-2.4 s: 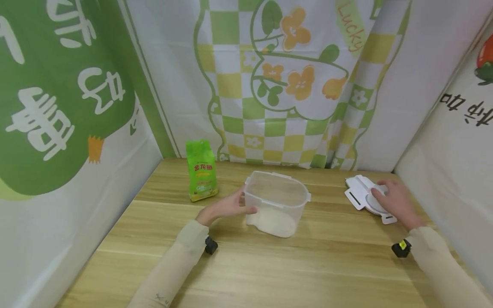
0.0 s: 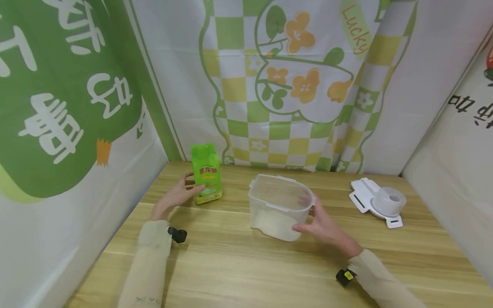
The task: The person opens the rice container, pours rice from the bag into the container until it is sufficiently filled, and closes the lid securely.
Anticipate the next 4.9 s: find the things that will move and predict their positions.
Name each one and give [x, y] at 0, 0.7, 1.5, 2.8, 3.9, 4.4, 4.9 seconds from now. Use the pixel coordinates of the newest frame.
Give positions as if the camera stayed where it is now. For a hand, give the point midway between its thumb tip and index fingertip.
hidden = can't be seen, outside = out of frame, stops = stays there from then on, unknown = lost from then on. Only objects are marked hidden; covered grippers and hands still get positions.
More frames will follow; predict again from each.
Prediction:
green rice bag: [206, 175] [207, 174] [208, 173] [195, 153] [229, 148] [246, 165] [250, 176]
left hand: [194, 178] [206, 181] [211, 186] [202, 158] [226, 162] [234, 175] [237, 183]

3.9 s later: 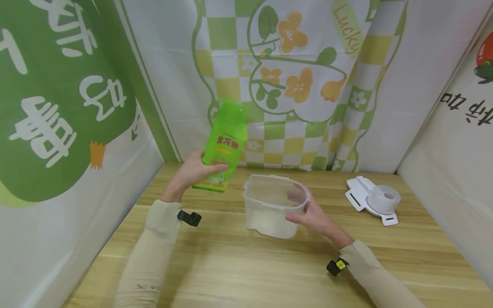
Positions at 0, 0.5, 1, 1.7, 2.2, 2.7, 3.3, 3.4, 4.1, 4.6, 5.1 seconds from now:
green rice bag: [223, 149] [240, 165] [245, 176] [248, 175] [251, 176] [253, 177] stops
left hand: [221, 163] [229, 176] [231, 183] stops

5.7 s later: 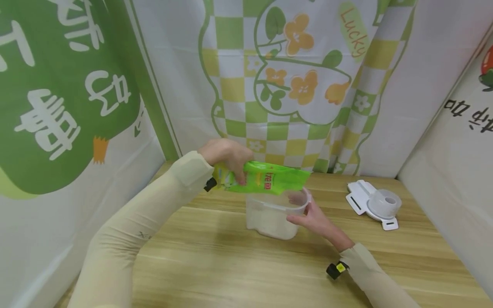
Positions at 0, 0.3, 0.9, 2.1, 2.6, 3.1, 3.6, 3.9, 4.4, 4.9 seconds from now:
left hand: [237, 180] [236, 179] [237, 181] [243, 179] [241, 178] [240, 174] [240, 172] [241, 175] [245, 180] [249, 181]

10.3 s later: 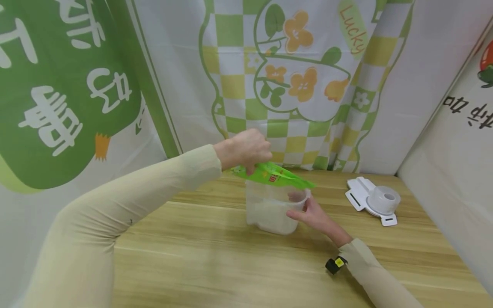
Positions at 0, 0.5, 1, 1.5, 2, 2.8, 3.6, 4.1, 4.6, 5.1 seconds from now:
green rice bag: [267, 174] [264, 174] [263, 174] [261, 173] [263, 172] [263, 165] [265, 160] [259, 163] [259, 158] [259, 174]
left hand: [244, 169] [242, 168] [242, 168] [243, 166] [246, 163] [253, 151] [258, 146] [242, 149] [243, 151] [236, 167]

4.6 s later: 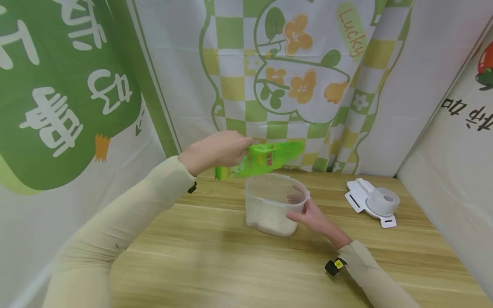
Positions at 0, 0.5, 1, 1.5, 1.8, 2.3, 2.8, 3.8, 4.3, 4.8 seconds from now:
green rice bag: [259, 159] [258, 175] [249, 171] [233, 169] [219, 176] [208, 187] [204, 198] stops
left hand: [243, 152] [236, 168] [227, 169] [214, 166] [203, 170] [192, 180] [188, 189] [205, 186] [232, 192] [244, 192]
right hand: [282, 198] [282, 198] [282, 198] [281, 198] [281, 198] [282, 199] [282, 199] [284, 199] [289, 202] [297, 199]

